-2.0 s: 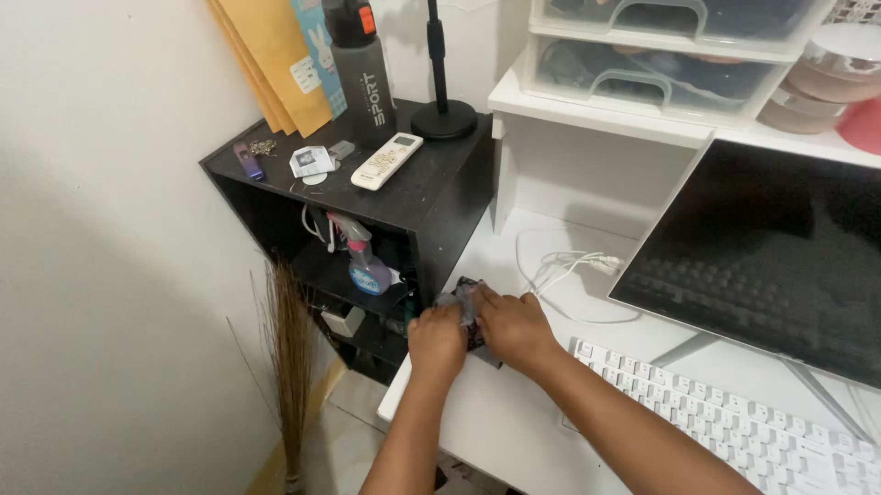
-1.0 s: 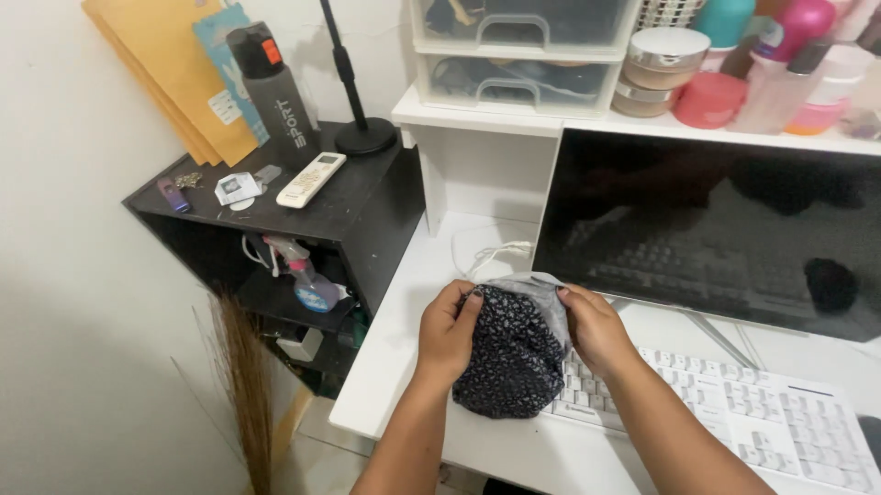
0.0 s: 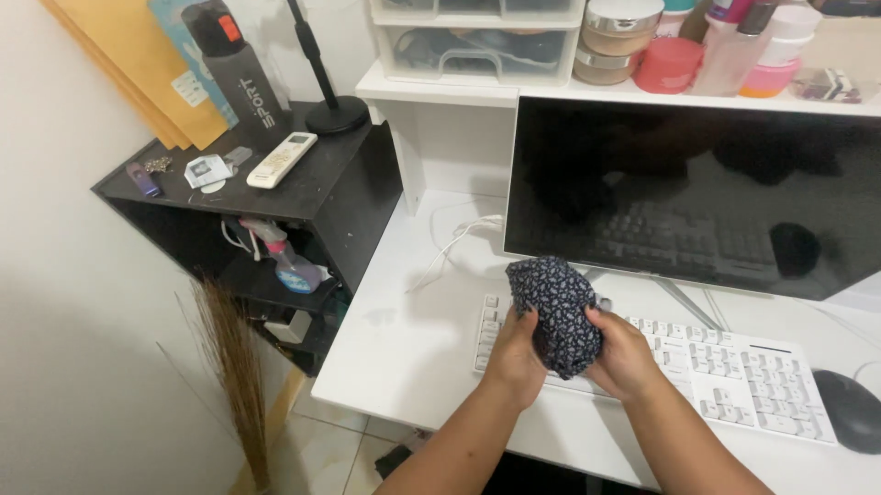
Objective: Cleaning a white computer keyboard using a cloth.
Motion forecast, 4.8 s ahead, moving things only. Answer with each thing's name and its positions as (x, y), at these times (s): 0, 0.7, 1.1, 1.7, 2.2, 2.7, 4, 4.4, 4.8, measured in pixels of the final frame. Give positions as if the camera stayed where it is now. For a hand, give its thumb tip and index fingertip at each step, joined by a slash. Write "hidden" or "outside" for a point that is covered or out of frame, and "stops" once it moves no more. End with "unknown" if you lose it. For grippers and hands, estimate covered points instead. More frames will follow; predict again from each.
dark floral cloth: (555, 313) (602, 349) (595, 341) (618, 381) (679, 359) (687, 369) (532, 316) (543, 312) (548, 323)
left hand: (532, 312)/(547, 289) (575, 322)/(549, 293) (588, 339)/(590, 326) (588, 347)/(579, 318) (510, 315)/(490, 313) (485, 319)/(487, 307) (492, 322)/(493, 291) (491, 322)/(492, 291) (496, 330)/(497, 296)
right hand: (593, 313)/(567, 307) (614, 330)/(612, 343) (618, 354)/(610, 366) (631, 388)/(622, 360) (669, 366)/(683, 362) (676, 374)/(693, 366) (530, 345)/(527, 312) (551, 331)/(543, 314) (565, 345)/(549, 320)

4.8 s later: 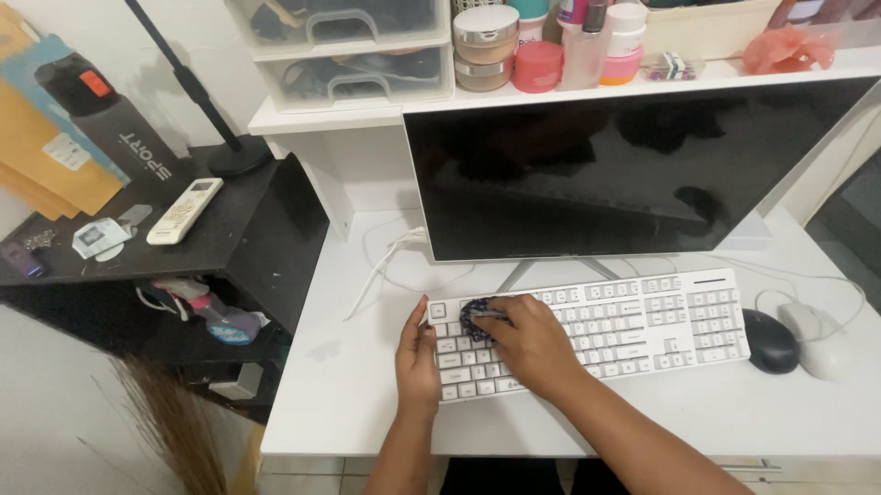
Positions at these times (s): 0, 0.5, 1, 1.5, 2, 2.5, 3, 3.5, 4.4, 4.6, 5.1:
dark floral cloth: (476, 318) (511, 320) (501, 322) (455, 324) (505, 334) (526, 336) (511, 330) (512, 339) (528, 340) (524, 350) (511, 356)
left hand: (432, 336)/(427, 301) (436, 334)/(436, 303) (435, 332)/(430, 302) (439, 335)/(435, 301) (436, 335)/(434, 310) (451, 336)/(432, 326) (532, 369)/(491, 295) (518, 358)/(505, 318) (504, 347)/(509, 329) (491, 340)/(502, 338) (490, 339)/(488, 339)
right hand: (496, 336)/(477, 315) (522, 346)/(502, 320) (513, 336)/(496, 313) (472, 343)/(452, 314) (504, 319)/(500, 319) (538, 310)/(529, 315) (527, 319)/(514, 299) (523, 341)/(509, 311) (518, 352)/(507, 305) (504, 364)/(508, 321) (494, 379)/(494, 330)

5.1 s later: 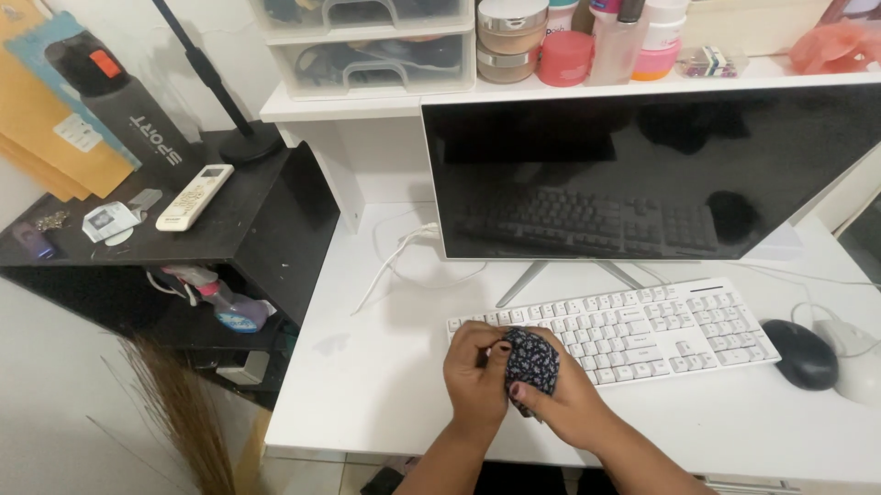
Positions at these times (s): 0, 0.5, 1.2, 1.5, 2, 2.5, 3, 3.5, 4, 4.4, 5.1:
dark floral cloth: (530, 363) (549, 336) (540, 335) (542, 337) (541, 326) (471, 342) (511, 354) (505, 370) (516, 359) (518, 356) (479, 397)
left hand: (508, 343)/(506, 344) (480, 338)/(443, 301) (457, 332)/(458, 312) (460, 328)/(464, 306) (452, 322)/(455, 304) (456, 332)/(461, 307) (450, 332)/(453, 311) stops
right hand: (512, 385)/(513, 335) (543, 350)/(540, 332) (534, 351)/(530, 301) (533, 347)/(531, 321) (538, 335)/(528, 305) (482, 355)/(463, 325) (522, 378)/(501, 340) (510, 390)/(493, 362) (510, 371)/(504, 344) (525, 386)/(510, 350) (493, 409)/(470, 392)

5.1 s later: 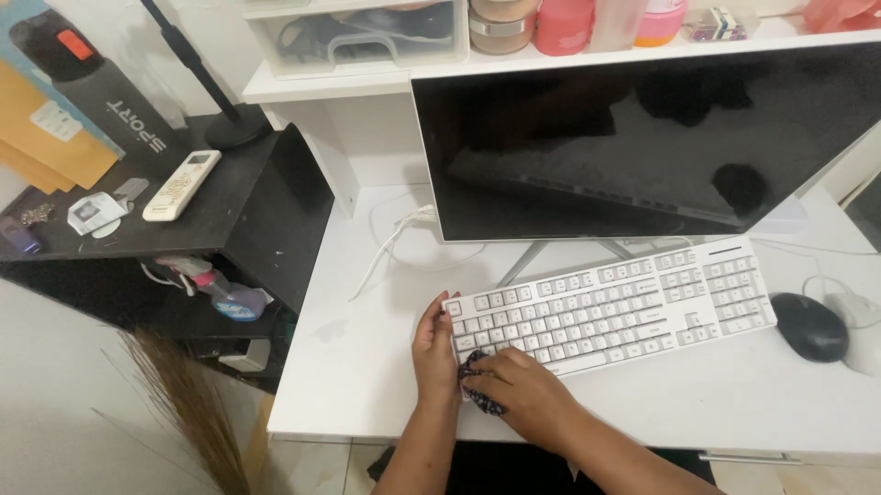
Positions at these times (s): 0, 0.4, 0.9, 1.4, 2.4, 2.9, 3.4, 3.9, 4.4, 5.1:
dark floral cloth: (478, 384) (519, 328) (495, 341) (529, 325) (551, 322) (478, 365) (522, 349) (480, 390) (484, 339) (513, 323)
right hand: (492, 394)/(468, 378) (523, 339)/(510, 313) (514, 356)/(483, 332) (527, 335)/(520, 309) (550, 334)/(541, 308) (477, 382)/(465, 370) (522, 360)/(512, 342) (493, 404)/(468, 393) (498, 348)/(473, 326) (515, 332)/(498, 309)

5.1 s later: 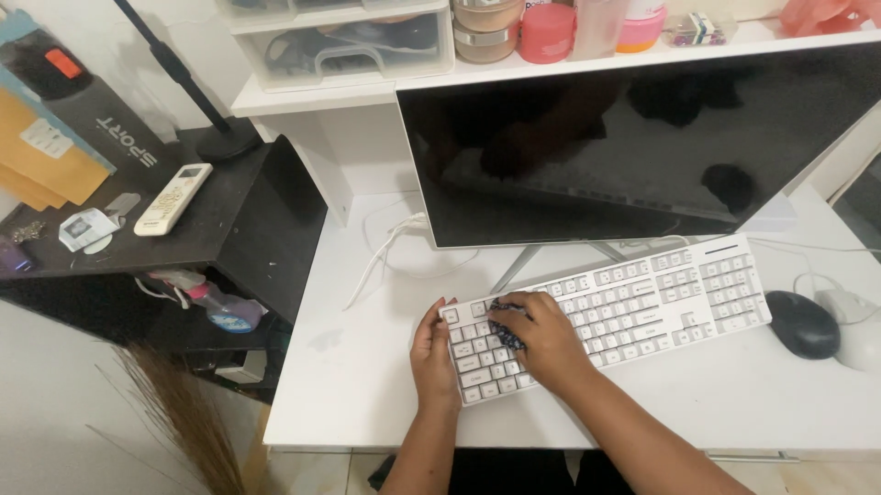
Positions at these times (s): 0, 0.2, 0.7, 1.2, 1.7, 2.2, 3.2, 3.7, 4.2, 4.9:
dark floral cloth: (505, 327) (476, 338) (535, 308) (485, 337) (522, 328) (515, 335) (531, 332) (508, 348) (522, 338) (536, 322)
right hand: (507, 335)/(490, 314) (479, 341)/(464, 329) (541, 329)/(526, 295) (492, 356)/(471, 343) (532, 350)/(509, 329) (518, 357)/(504, 341) (528, 353)/(520, 334) (512, 370)/(499, 355) (529, 358)/(512, 342) (528, 339)/(532, 296)

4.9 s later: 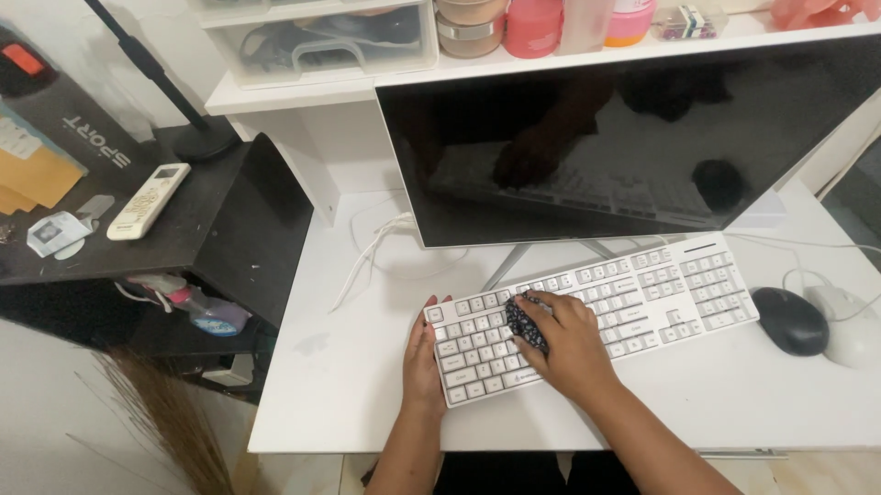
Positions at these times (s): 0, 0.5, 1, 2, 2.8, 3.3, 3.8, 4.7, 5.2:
dark floral cloth: (524, 323) (479, 361) (500, 345) (491, 347) (474, 329) (461, 379) (464, 337) (503, 322) (516, 338)
left hand: (431, 324)/(436, 300) (430, 324)/(434, 301) (436, 323)/(435, 305) (485, 415)/(462, 305) (464, 411)/(435, 308) (463, 411)/(434, 306) (463, 406)/(434, 306) (466, 408)/(435, 303) (464, 403)/(448, 305)
right hand: (516, 341)/(520, 298) (488, 379)/(465, 353) (514, 356)/(486, 331) (510, 362)/(478, 328) (495, 341)/(465, 314) (470, 396)/(447, 377) (481, 344)/(457, 329) (518, 329)/(493, 306) (527, 342)/(503, 327)

